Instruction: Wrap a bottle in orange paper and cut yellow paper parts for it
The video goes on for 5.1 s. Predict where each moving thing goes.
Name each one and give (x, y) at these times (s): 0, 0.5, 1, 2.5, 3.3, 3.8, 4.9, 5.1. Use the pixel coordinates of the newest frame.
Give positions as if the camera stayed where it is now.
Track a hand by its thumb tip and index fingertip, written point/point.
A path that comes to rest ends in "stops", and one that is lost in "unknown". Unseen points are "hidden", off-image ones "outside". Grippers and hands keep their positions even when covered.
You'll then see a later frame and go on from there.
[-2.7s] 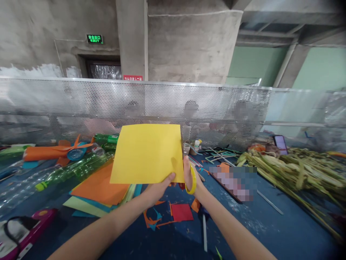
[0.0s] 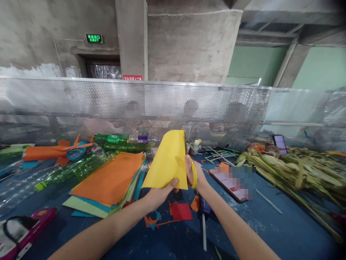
large yellow paper sheet: (169, 161) (169, 161) (168, 163) (147, 164) (121, 166) stops
yellow paper strip: hidden hidden hidden hidden (163, 189) (156, 192) (158, 194) (158, 196)
scissors with yellow and red handles: (191, 168) (191, 167) (191, 168) hidden (165, 176) hidden (175, 181) (175, 181)
left hand: (178, 178)/(177, 188) (178, 179)/(177, 189) (178, 179)/(176, 190) (159, 172)/(157, 167) (158, 176)/(160, 175) (156, 178)/(158, 176) (160, 185)/(158, 173) (161, 188)/(161, 181)

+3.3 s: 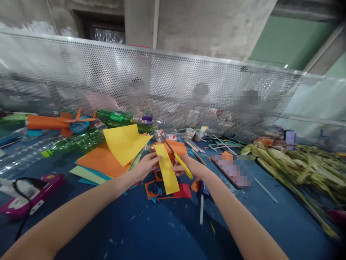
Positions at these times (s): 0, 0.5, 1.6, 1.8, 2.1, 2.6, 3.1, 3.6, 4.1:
yellow paper strip: (167, 169) (159, 171) (161, 173) (161, 175) (165, 185) (163, 194) (157, 202) stops
scissors with yellow and red handles: (177, 157) hidden (184, 163) stops
pale wooden pencil: hidden hidden hidden (198, 157) (199, 158) (207, 143) (169, 158) (166, 166) (168, 166)
left hand: (163, 156)/(164, 156) (160, 158)/(162, 157) (163, 165)/(162, 153) (164, 167)/(165, 162) (166, 169)/(168, 170) (170, 174)/(160, 182) (167, 163)/(168, 168) (168, 169)/(171, 169) (168, 169)/(173, 169)

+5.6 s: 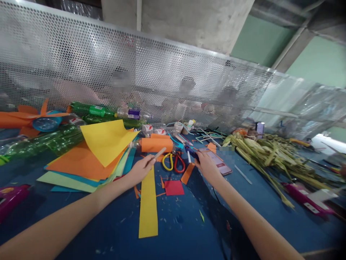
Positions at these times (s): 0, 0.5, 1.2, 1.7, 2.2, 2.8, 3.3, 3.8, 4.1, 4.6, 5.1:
yellow paper strip: (149, 201) (149, 201) (149, 201) (149, 201) (149, 201) (149, 201) (151, 200) (175, 213) (169, 216) stops
pale wooden pencil: (157, 155) (158, 155) (158, 155) (161, 155) (161, 156) (175, 166) (180, 161) (177, 163) (174, 170) (168, 173) (168, 173)
blue glue gun: (192, 152) (191, 146) (183, 151) (186, 150) stops
left hand: (156, 160)/(157, 162) (155, 160)/(158, 163) (156, 160)/(158, 162) (158, 162)/(160, 164) (158, 162)/(160, 164) (167, 173)/(172, 172) (162, 170)/(157, 173) (180, 215)/(170, 191) (173, 213)/(167, 192) stops
right hand: (195, 159)/(193, 153) (188, 145)/(186, 143) (184, 147)/(183, 147) (170, 169)/(170, 163) (175, 170)/(181, 165) (169, 161)/(161, 165) (179, 155)/(172, 156) (173, 159)/(174, 162) (165, 167)/(170, 170) (160, 171)/(165, 173) (159, 172)/(164, 174)

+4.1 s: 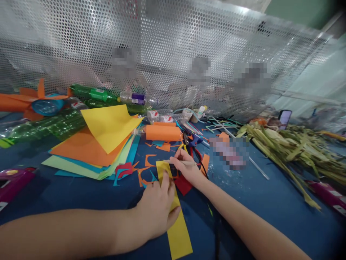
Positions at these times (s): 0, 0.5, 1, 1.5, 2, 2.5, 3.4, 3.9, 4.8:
pale wooden pencil: (181, 162) (175, 165) (175, 165) (175, 165) (178, 162) (181, 163) (184, 158) (175, 165) (183, 161)
right hand: (171, 158)/(176, 161) (165, 161)/(171, 164) (164, 162)/(170, 165) (165, 161)/(170, 164) (171, 158)/(177, 162) (175, 160)/(180, 162) (178, 150)/(180, 155) (166, 161)/(171, 165) (176, 153)/(181, 160)

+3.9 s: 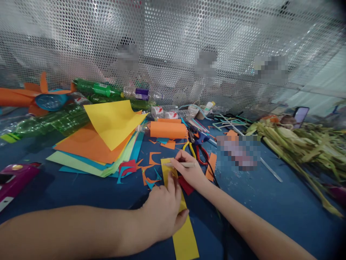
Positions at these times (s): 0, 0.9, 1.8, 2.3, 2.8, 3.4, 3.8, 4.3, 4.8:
yellow paper strip: (182, 207) (182, 206) (181, 206) (174, 210) (161, 211) (155, 209) (156, 206) (172, 160) (183, 191)
pale wooden pencil: (181, 165) (190, 160) (189, 160) (193, 156) (192, 174) (183, 173) (183, 168) (203, 150) (193, 157)
left hand: (185, 208)/(177, 181) (184, 208)/(178, 181) (184, 208)/(177, 182) (177, 200)/(176, 189) (170, 207)/(178, 193) (161, 204)/(166, 194) (160, 201)/(163, 194) (170, 154)/(166, 154) (179, 176)/(168, 184)
right hand: (171, 160)/(177, 164) (183, 152)/(187, 159) (183, 154)/(190, 161) (192, 145)/(188, 154) (189, 171)/(188, 173) (185, 179)/(176, 171) (184, 170)/(178, 164) (195, 148)/(197, 149) (182, 159)/(188, 155)

